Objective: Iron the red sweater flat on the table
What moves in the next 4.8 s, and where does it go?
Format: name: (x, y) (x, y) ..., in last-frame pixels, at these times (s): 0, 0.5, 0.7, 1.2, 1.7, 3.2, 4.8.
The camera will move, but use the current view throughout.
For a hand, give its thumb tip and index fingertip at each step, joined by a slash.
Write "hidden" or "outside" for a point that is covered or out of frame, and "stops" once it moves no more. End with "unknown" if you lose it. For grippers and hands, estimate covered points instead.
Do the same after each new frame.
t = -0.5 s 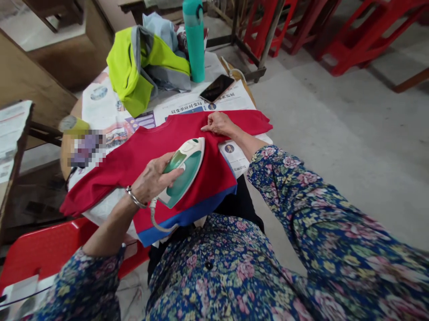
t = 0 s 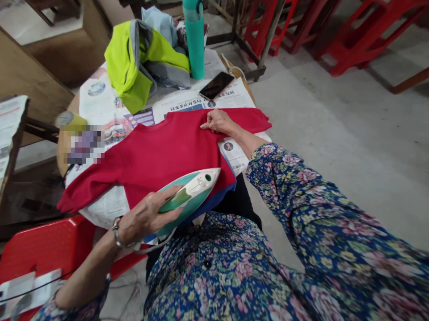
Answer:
green and white iron: (186, 197) (138, 210) (133, 181) (136, 182) (154, 202) (183, 179) (214, 145)
left hand: (173, 210)/(183, 203) (134, 211)/(131, 213) (129, 174)/(120, 181) (135, 177)/(124, 186) (155, 196)/(146, 212) (149, 176)/(153, 169) (147, 136)/(140, 128)
right hand: (198, 127)/(205, 129) (201, 129)/(208, 130) (202, 129)/(208, 129) (199, 128)/(206, 129) (201, 128)/(207, 128) (176, 184)/(174, 172) (212, 142)/(217, 139)

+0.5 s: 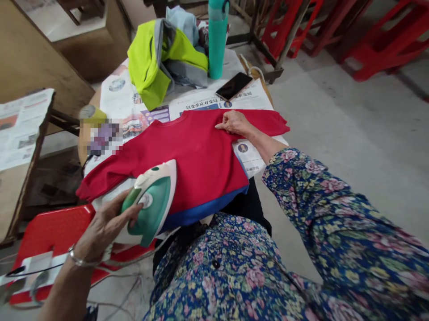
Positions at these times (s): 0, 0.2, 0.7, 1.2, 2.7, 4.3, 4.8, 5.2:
green and white iron: (151, 202) (147, 174) (150, 175) (167, 196) (195, 176) (229, 145) (240, 130) (231, 150)
left hand: (148, 203)/(143, 205) (145, 167)/(135, 173) (150, 171)/(139, 178) (169, 191)/(159, 205) (161, 171)/(165, 164) (160, 132)/(155, 124) (160, 118)/(160, 115) (213, 170)/(213, 151)
right hand: (214, 128)/(221, 129) (215, 128)/(221, 129) (212, 127)/(219, 129) (214, 127)/(220, 128) (188, 181)/(187, 169) (227, 142)/(232, 139) (233, 128)/(239, 124) (227, 148)/(232, 143)

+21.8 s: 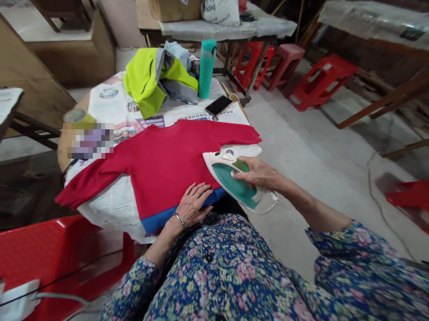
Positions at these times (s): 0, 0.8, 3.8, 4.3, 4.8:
green and white iron: (236, 177) hidden (185, 173) (164, 147) (159, 183)
left hand: (207, 204)/(213, 192) (210, 203)/(209, 182) (187, 164)/(182, 162) (168, 137)/(162, 138) (158, 173)/(152, 178)

